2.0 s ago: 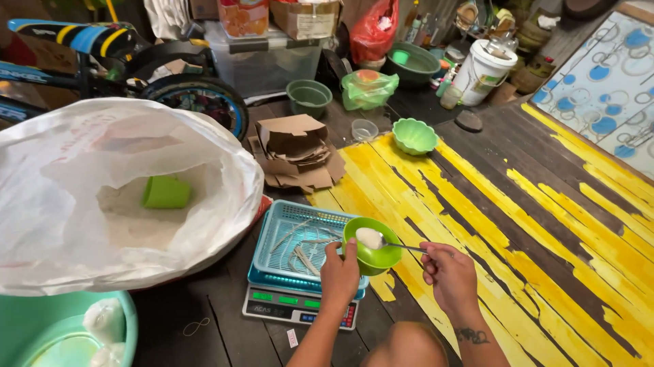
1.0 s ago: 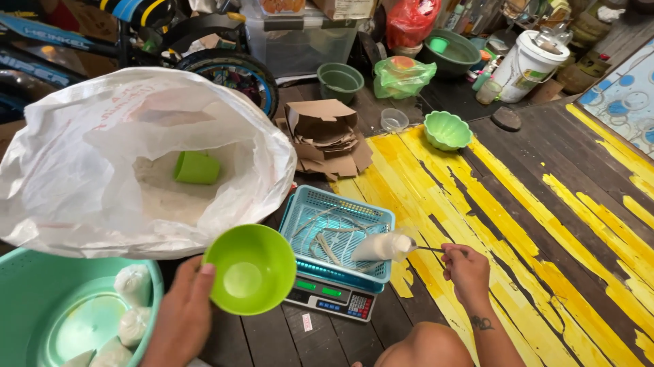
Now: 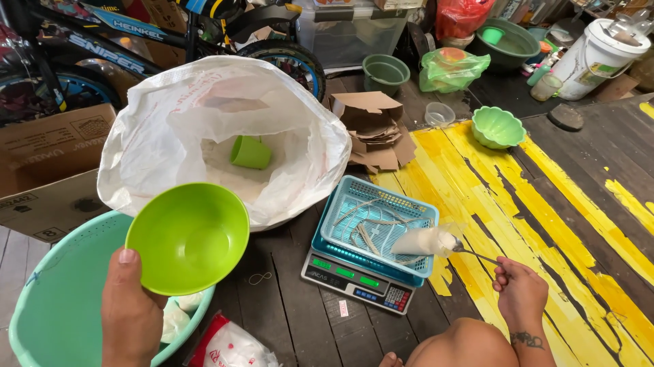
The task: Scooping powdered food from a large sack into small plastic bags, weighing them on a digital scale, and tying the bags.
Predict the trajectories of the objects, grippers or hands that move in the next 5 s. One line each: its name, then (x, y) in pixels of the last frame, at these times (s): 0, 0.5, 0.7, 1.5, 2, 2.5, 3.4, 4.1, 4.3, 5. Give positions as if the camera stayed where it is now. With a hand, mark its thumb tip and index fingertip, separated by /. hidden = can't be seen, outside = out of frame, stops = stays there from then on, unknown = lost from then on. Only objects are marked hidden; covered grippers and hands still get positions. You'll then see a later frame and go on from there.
small lime green bowl: (188, 239) (195, 239) (195, 238) (197, 239) (197, 239) (200, 238) (201, 239) (267, 234) (267, 183) (238, 157)
metal spoon: (466, 251) (465, 249) (466, 251) (466, 247) (466, 248) (465, 249) (465, 250) (425, 206) (345, 159) (284, 158)
left hand: (125, 253)/(154, 239) (134, 252)/(161, 237) (136, 251)/(160, 235) (137, 251)/(165, 237) (139, 251)/(165, 236) (141, 249)/(166, 236) (143, 251)/(167, 235) (227, 227)/(227, 233) (232, 171)/(221, 190) (250, 174)/(220, 141)
right hand: (502, 265)/(497, 259) (501, 262)/(492, 256) (500, 262)/(493, 257) (501, 260)/(495, 255) (500, 261)/(493, 255) (500, 262)/(493, 257) (502, 265)/(497, 259) (485, 216)/(477, 211) (397, 158)/(391, 157) (310, 167)/(305, 162)

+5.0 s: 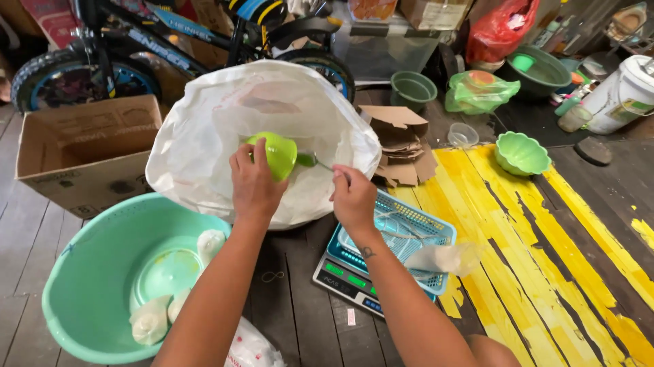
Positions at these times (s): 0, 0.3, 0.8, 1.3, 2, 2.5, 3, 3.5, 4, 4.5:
small lime green bowl: (273, 156) (263, 170) (282, 293) (263, 294) (257, 289) stops
metal spoon: (316, 161) (318, 177) (286, 298) (260, 292) stops
small clear bag of white powder: (437, 258) (437, 258) (437, 258) (437, 258) (435, 253) (382, 255) (306, 314) stops
left hand: (282, 173)/(260, 140) (276, 193)/(228, 180) (268, 311)/(265, 301) (252, 310)/(245, 306) (265, 290)/(256, 280) (305, 290)/(301, 284) (294, 318)/(289, 319) (288, 321)/(289, 322) (290, 321)/(292, 320) (299, 342)/(301, 323)
right hand: (340, 172)/(335, 168) (357, 193)/(350, 188) (306, 313)/(310, 307) (471, 249)/(469, 231) (453, 233)/(448, 234) (406, 249)/(401, 250) (323, 301)/(320, 307) (328, 308)/(327, 315) (324, 336)/(312, 317) (323, 325)/(325, 322)

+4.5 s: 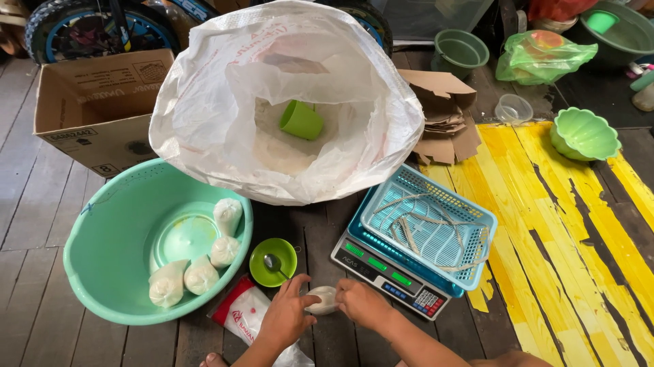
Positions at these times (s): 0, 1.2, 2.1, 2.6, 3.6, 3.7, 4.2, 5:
left hand: (313, 323)/(317, 305) (311, 316)/(307, 309) (316, 307)/(307, 293) (313, 302)/(310, 305) (300, 301)/(306, 301) (298, 305)/(311, 303) (313, 314)/(309, 296) (313, 305)/(307, 298)
right hand: (339, 307)/(342, 304) (339, 310)/(330, 294) (328, 299)/(334, 298) (328, 302)/(331, 303) (335, 299)/(336, 295) (336, 298)/(337, 294) (332, 289)/(332, 290) (332, 299)/(329, 293)

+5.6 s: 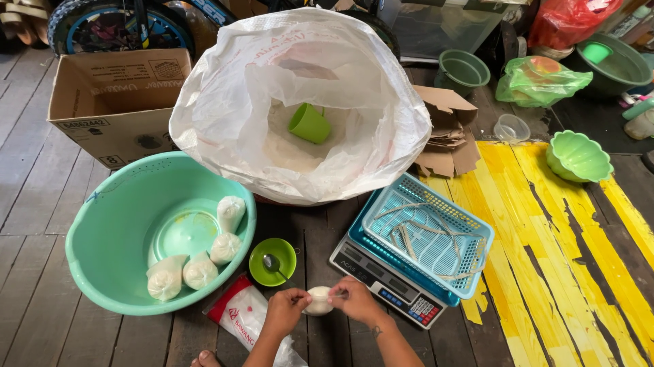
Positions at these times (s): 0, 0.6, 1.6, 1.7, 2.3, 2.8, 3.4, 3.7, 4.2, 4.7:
left hand: (311, 299)/(310, 299) (308, 298)/(307, 300) (305, 308)/(306, 297) (306, 304)/(306, 299) (305, 299)/(303, 308) (304, 301)/(300, 309) (307, 311)/(304, 300) (300, 303)/(305, 302) (308, 301)/(304, 308) (307, 300)/(305, 308)
right hand: (329, 299)/(329, 296) (327, 299)/(328, 302) (333, 303)/(329, 295) (332, 301)/(330, 295) (333, 300)/(334, 302) (335, 301)/(341, 306) (334, 304)/(332, 299) (334, 300)/(335, 298) (339, 297)/(340, 306) (334, 307)/(335, 300)

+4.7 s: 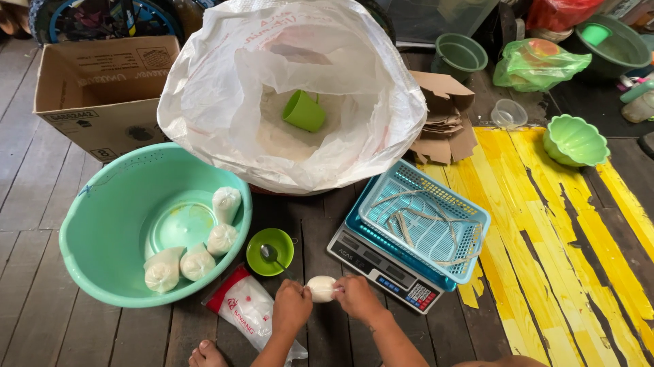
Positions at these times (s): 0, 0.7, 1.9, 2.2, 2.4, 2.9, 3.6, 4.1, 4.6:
left hand: (306, 288)/(304, 297) (313, 290)/(307, 297) (325, 285)/(319, 295) (324, 285)/(322, 295) (325, 285)/(322, 295) (317, 300)/(318, 302) (319, 281)/(312, 275) (319, 285)/(311, 284) (303, 289)/(305, 285)
right hand: (332, 295)/(334, 288) (332, 291)/(335, 293) (336, 303)/(333, 311) (332, 293)/(334, 299) (332, 290)/(330, 292) (333, 293)/(335, 304) (323, 291)/(327, 293) (329, 290)/(332, 295) (331, 293)/(330, 300)

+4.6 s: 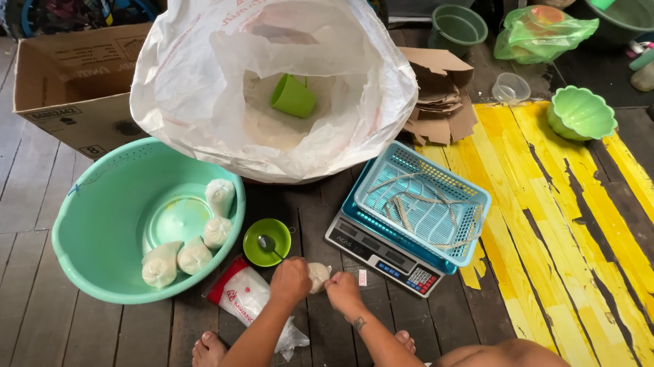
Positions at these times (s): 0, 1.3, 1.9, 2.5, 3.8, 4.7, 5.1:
left hand: (300, 279)/(302, 275) (302, 277)/(306, 274) (312, 272)/(305, 271) (315, 276)/(317, 279) (312, 277)/(313, 277) (303, 277)/(312, 264) (314, 295)/(321, 258)
right hand: (329, 281)/(328, 289) (335, 287)/(329, 289) (332, 288)/(328, 294) (321, 269)/(319, 277) (322, 275)/(321, 272) (327, 278)/(328, 283) (331, 281)/(328, 281)

